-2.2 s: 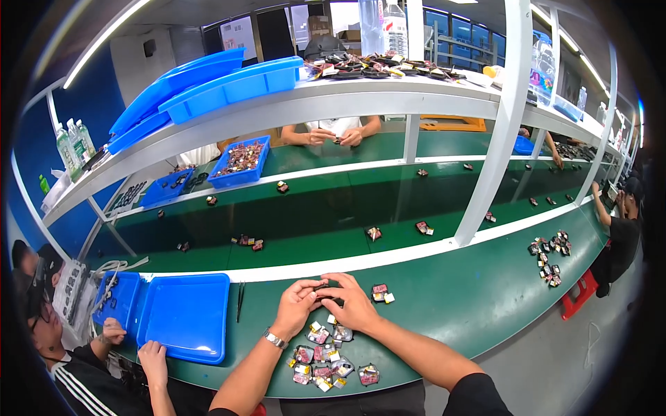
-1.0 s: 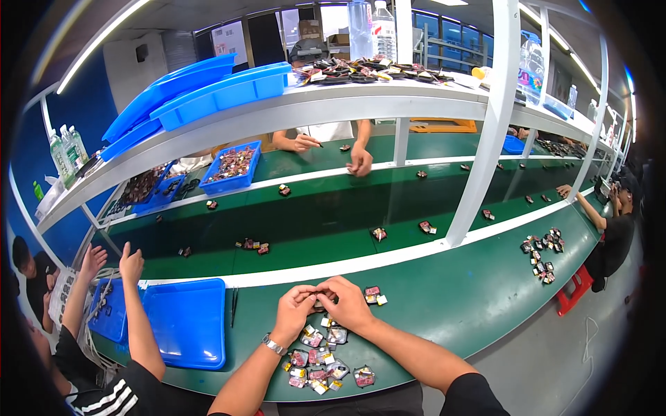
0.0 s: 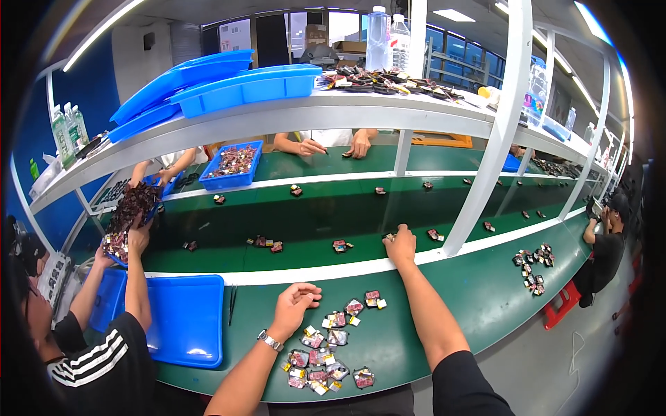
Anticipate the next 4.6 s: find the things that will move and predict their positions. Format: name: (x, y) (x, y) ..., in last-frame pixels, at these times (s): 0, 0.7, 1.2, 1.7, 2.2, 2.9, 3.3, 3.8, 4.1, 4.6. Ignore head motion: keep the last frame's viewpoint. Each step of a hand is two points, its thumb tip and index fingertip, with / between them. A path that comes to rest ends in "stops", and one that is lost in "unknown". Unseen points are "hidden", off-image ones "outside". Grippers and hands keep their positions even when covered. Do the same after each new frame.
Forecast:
small black module with red circuit board: (389, 238) (297, 309) (297, 303) (308, 295) (321, 300) (345, 293) (324, 294) (301, 295) (300, 298) (320, 297)
right hand: (384, 243)/(399, 230) (322, 308)/(320, 297) (326, 299)/(320, 291) (324, 305)/(320, 299) (323, 309)/(322, 306) (316, 306)/(312, 300) (315, 307)/(309, 297) (318, 299)/(316, 293) stops

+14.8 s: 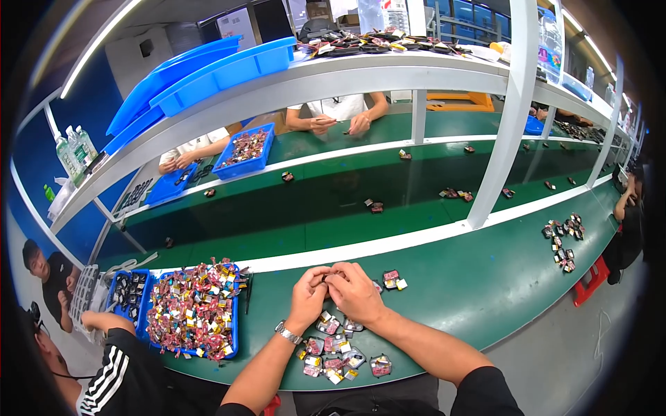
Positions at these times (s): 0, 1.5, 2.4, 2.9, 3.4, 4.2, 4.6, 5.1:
small black module with red circuit board: (327, 281) (330, 276) (424, 204) (456, 200) stops
pair of small black modules with red circuit boards: (457, 194) (457, 194) (457, 194) (488, 191) (500, 189) (506, 225) (407, 296) (412, 299)
small black module with red circuit board: (376, 207) (376, 207) (376, 207) (376, 207) (376, 207) (376, 207) (376, 207) (431, 197)
left hand: (324, 282)/(329, 271) (322, 282)/(323, 268) (323, 279)/(324, 264) (319, 284)/(321, 274) (305, 287)/(305, 277) (327, 288)/(331, 284) (328, 285)/(332, 282) (327, 283)/(332, 279)
right hand: (332, 287)/(331, 281) (334, 287)/(330, 273) (421, 209)/(423, 202) (501, 210)/(502, 213) (483, 189)/(485, 180) (490, 228)/(500, 232) (405, 291)/(417, 274) (432, 201)/(446, 190)

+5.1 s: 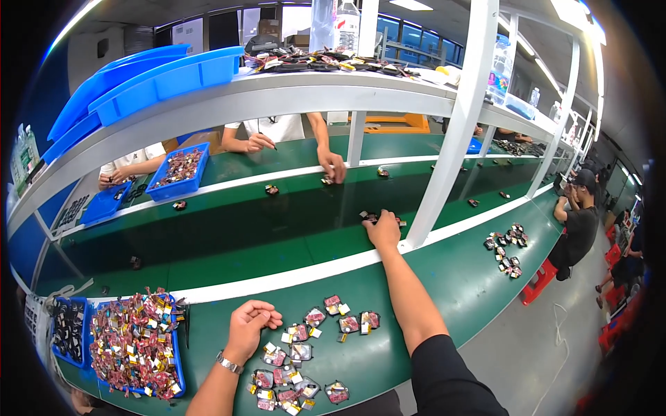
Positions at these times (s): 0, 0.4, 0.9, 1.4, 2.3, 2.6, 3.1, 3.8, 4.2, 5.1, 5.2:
small black module with red circuit board: (401, 222) (401, 222) (401, 222) (401, 222) (455, 238) (459, 241) (444, 231) hidden hidden (461, 223) (461, 223)
small black module with red circuit board: (370, 218) (301, 255) (294, 269) (294, 281) (294, 281) (294, 281) (294, 281) (294, 281) (291, 288) (269, 308) (269, 308)
left hand: (269, 312)/(273, 308) (271, 318)/(276, 315) (270, 322)/(274, 320) (269, 319)/(275, 316) (261, 313)/(264, 311) (257, 312)/(259, 309) (259, 314)/(262, 312) (270, 310)/(274, 306) (258, 300)/(262, 293) (266, 317)/(263, 298) (268, 316)/(264, 298)
right hand: (370, 222)/(385, 211) (311, 260)/(314, 234) (303, 278)/(298, 254) (430, 243)/(432, 247) (458, 237)/(459, 239) (458, 242)/(460, 244) (443, 230)/(445, 232) (388, 264)/(390, 261) (298, 290)/(300, 281) (276, 312)/(272, 300) (277, 312)/(272, 299)

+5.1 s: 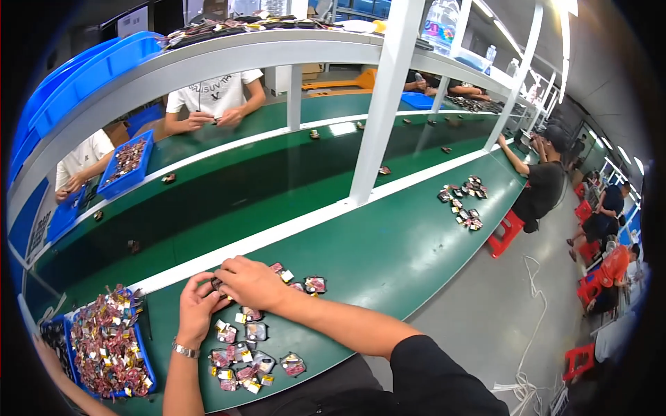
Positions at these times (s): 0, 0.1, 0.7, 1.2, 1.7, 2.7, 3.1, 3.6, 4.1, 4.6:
small black module with red circuit board: (219, 284) (219, 284) (227, 282) (228, 285) (226, 284) (223, 281) (221, 285) (222, 284) (249, 211) (238, 220)
small black module with red circuit board: (133, 246) (133, 246) (133, 246) (133, 246) (133, 246) (133, 246) (133, 246) (133, 246) (133, 246) (161, 235)
left hand: (219, 293)/(214, 275) (221, 292)/(215, 274) (229, 292)/(228, 271) (225, 287)/(227, 274) (222, 286)/(226, 275) (221, 286)/(222, 273) (221, 285)/(223, 273) (222, 284)/(224, 272) (219, 277)/(221, 266) (189, 280)/(190, 277)
right hand: (227, 287)/(222, 275) (228, 287)/(222, 274) (237, 288)/(235, 282) (235, 290)/(231, 285) (233, 292)/(227, 285) (233, 288)/(225, 281) (231, 286)/(227, 279) (231, 281)/(228, 277) (248, 206)/(251, 204) (181, 232)/(188, 226)

